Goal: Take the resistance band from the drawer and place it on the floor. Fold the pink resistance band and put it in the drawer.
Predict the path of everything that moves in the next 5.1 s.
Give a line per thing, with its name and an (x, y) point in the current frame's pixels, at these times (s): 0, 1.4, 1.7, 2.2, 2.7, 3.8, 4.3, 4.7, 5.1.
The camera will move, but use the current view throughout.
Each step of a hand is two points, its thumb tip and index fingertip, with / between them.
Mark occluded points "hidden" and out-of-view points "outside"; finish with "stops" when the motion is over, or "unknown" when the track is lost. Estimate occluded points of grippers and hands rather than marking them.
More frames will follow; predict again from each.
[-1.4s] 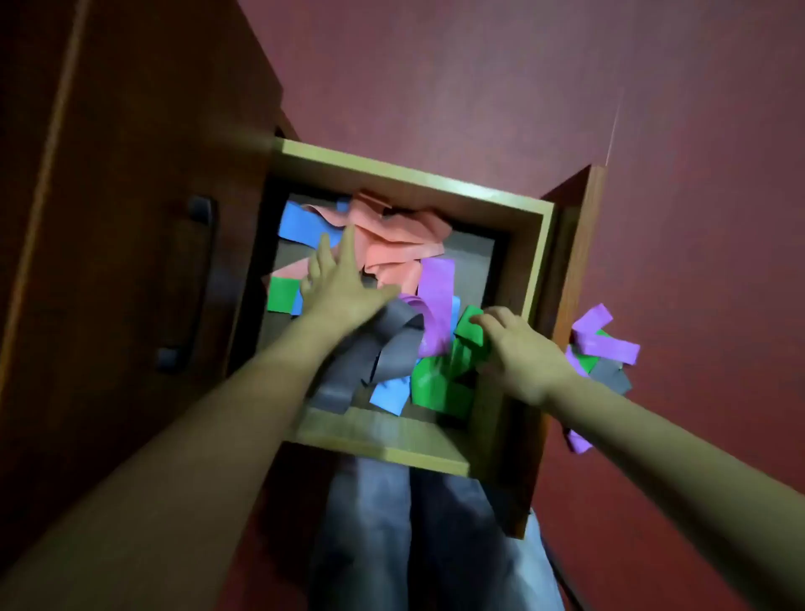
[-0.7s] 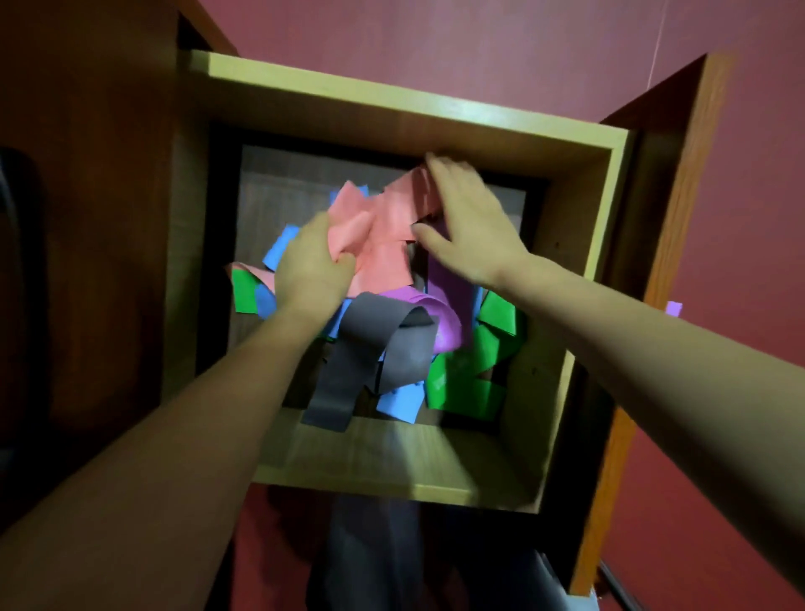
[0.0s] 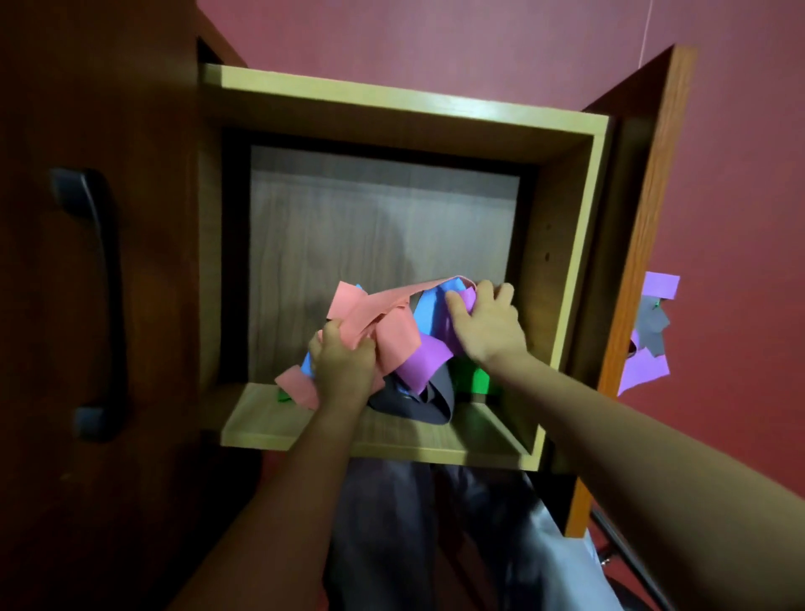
pink resistance band: hidden hidden hidden (802, 349) (802, 349) (710, 321) (744, 328) (722, 330) (708, 333)
bunch of colorful resistance bands: (396, 346) (657, 361) (781, 394) (637, 335) stops
left hand: (362, 337)/(342, 324) outside outside (775, 394)/(731, 354) (673, 319)/(689, 317) (631, 288)/(637, 280) (663, 287)/(671, 296) (652, 288)/(668, 285) (640, 288)/(646, 291)
right hand: (448, 293)/(471, 293) outside outside outside (712, 369)/(718, 363) (656, 288)/(637, 303) (655, 300)/(666, 296) (605, 331)/(607, 333) (627, 322)/(630, 316)

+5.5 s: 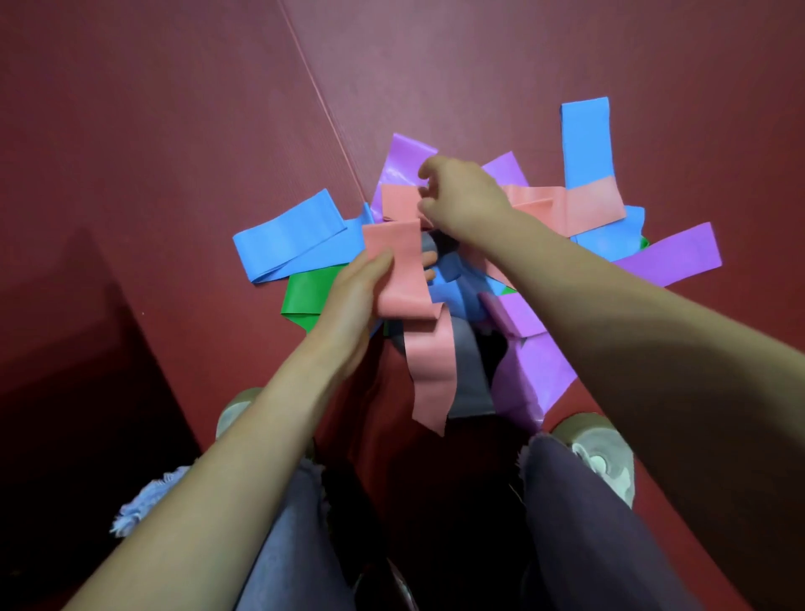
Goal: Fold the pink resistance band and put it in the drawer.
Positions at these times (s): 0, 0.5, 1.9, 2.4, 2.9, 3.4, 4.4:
pink resistance band: (415, 309) (395, 306) (432, 350) (443, 363) (437, 372) (439, 364) (441, 350)
pink resistance band: (522, 205) (522, 214) (420, 261) (414, 259) (405, 261) (416, 295) (408, 290)
pink resistance band: (537, 259) (537, 259) (537, 259) (537, 259) (537, 259) (537, 259) (515, 238)
left hand: (390, 252)/(418, 240) (384, 216)/(418, 212) (396, 200)/(435, 199) (387, 187)/(424, 181) (357, 161)/(396, 159) (386, 173)/(428, 179) (403, 195)/(441, 194)
right hand: (432, 196)/(422, 178) (435, 163)/(446, 162) (428, 292)/(426, 265) (424, 318)/(438, 311) (443, 320)/(469, 329) (414, 355)/(401, 358) (512, 203)/(527, 208)

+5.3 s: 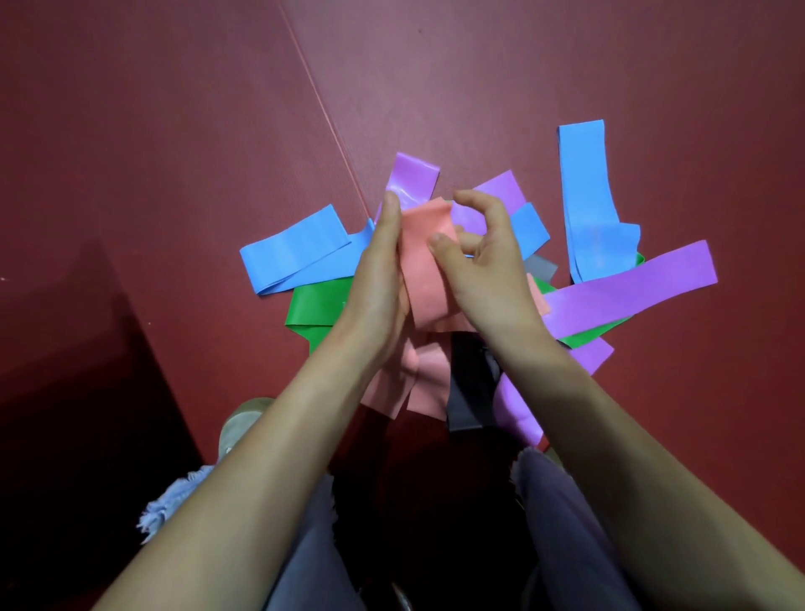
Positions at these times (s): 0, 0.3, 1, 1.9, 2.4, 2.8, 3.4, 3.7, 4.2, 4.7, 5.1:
right hand: (431, 234)/(448, 194) (433, 261)/(453, 258) (542, 608)/(512, 531) unknown

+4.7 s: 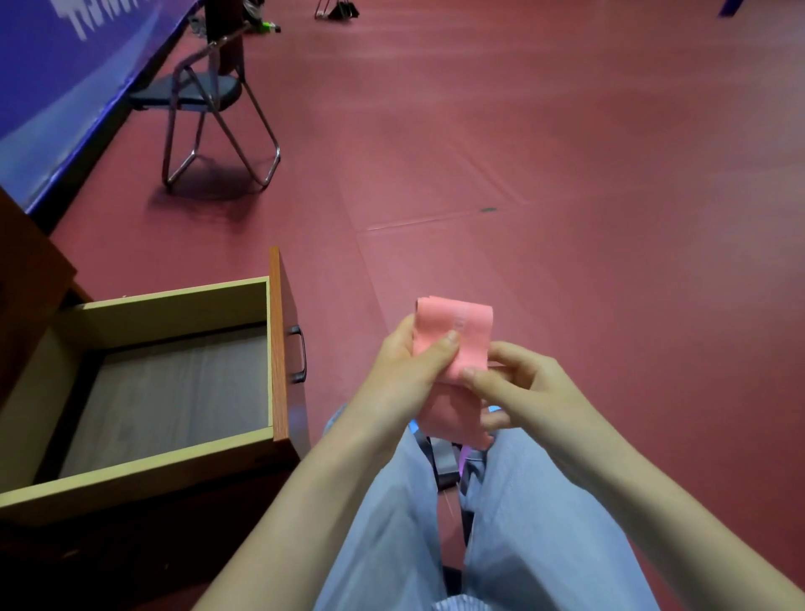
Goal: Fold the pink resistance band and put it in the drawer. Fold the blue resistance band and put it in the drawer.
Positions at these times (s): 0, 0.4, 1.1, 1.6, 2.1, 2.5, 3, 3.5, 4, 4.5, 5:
pink resistance band: (453, 363) (472, 353) (453, 408) (415, 378) (255, 377) (130, 427) (98, 486) (118, 479) (74, 497) (74, 497) hidden
left hand: (461, 328)/(469, 320) (446, 339)/(484, 374) (461, 370)/(475, 378) (415, 357)/(415, 333) (223, 368)/(219, 344) (82, 421)/(77, 412) unknown
right hand: (458, 366)/(444, 361) (476, 348)/(470, 332) (500, 418)/(456, 376) (428, 386)/(409, 395) (248, 383)/(238, 383) (117, 416)/(116, 417) (89, 469)/(79, 474) (87, 461)/(90, 443) (236, 356)/(214, 351) (458, 354)/(450, 351) (456, 393)/(452, 394)

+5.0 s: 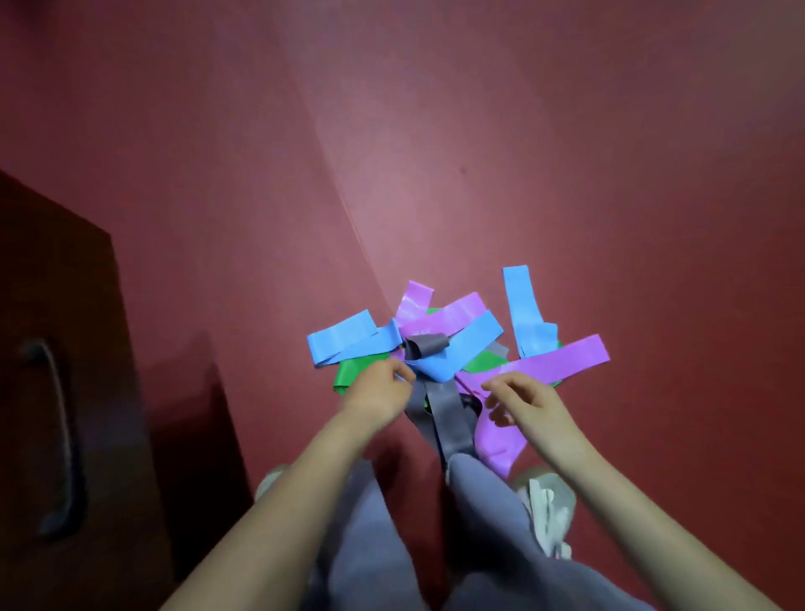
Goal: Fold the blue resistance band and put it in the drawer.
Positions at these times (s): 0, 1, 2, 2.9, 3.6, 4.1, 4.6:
blue resistance band: (458, 349) (404, 390) (378, 387) (370, 391) (365, 392) (364, 424) (364, 423)
blue resistance band: (348, 339) (348, 339) (348, 339) (345, 337) (396, 358) (379, 362) (381, 369)
left hand: (404, 390)/(419, 387) (384, 369)/(413, 372) (385, 339)/(401, 341) (369, 344)/(385, 343) (352, 337)/(368, 340) (349, 325)/(389, 334) (371, 335)/(392, 336)
right hand: (484, 386)/(479, 396) (399, 386)/(394, 385) (413, 380)/(393, 367) (405, 336)/(406, 331) (382, 350)/(382, 344) (365, 336)/(378, 322) (364, 337)/(377, 289)

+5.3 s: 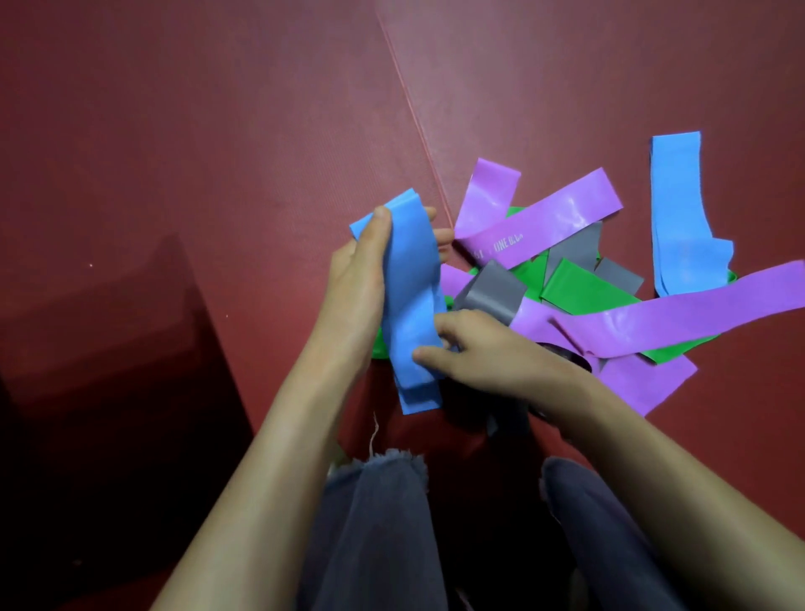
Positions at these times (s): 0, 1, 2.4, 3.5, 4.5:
blue resistance band: (420, 397) hidden (481, 374) (485, 376) hidden
blue resistance band: (413, 290) (606, 254) (548, 310) hidden hidden
blue resistance band: (684, 217) (687, 214) (591, 253) (564, 270) hidden
left hand: (388, 202)/(441, 214) (597, 200)/(639, 227) (548, 263)/(580, 292) (549, 216)/(592, 247) unknown
right hand: (410, 348)/(448, 356) (712, 255)/(724, 221) (569, 250)/(537, 259) (536, 251)/(574, 177) unknown

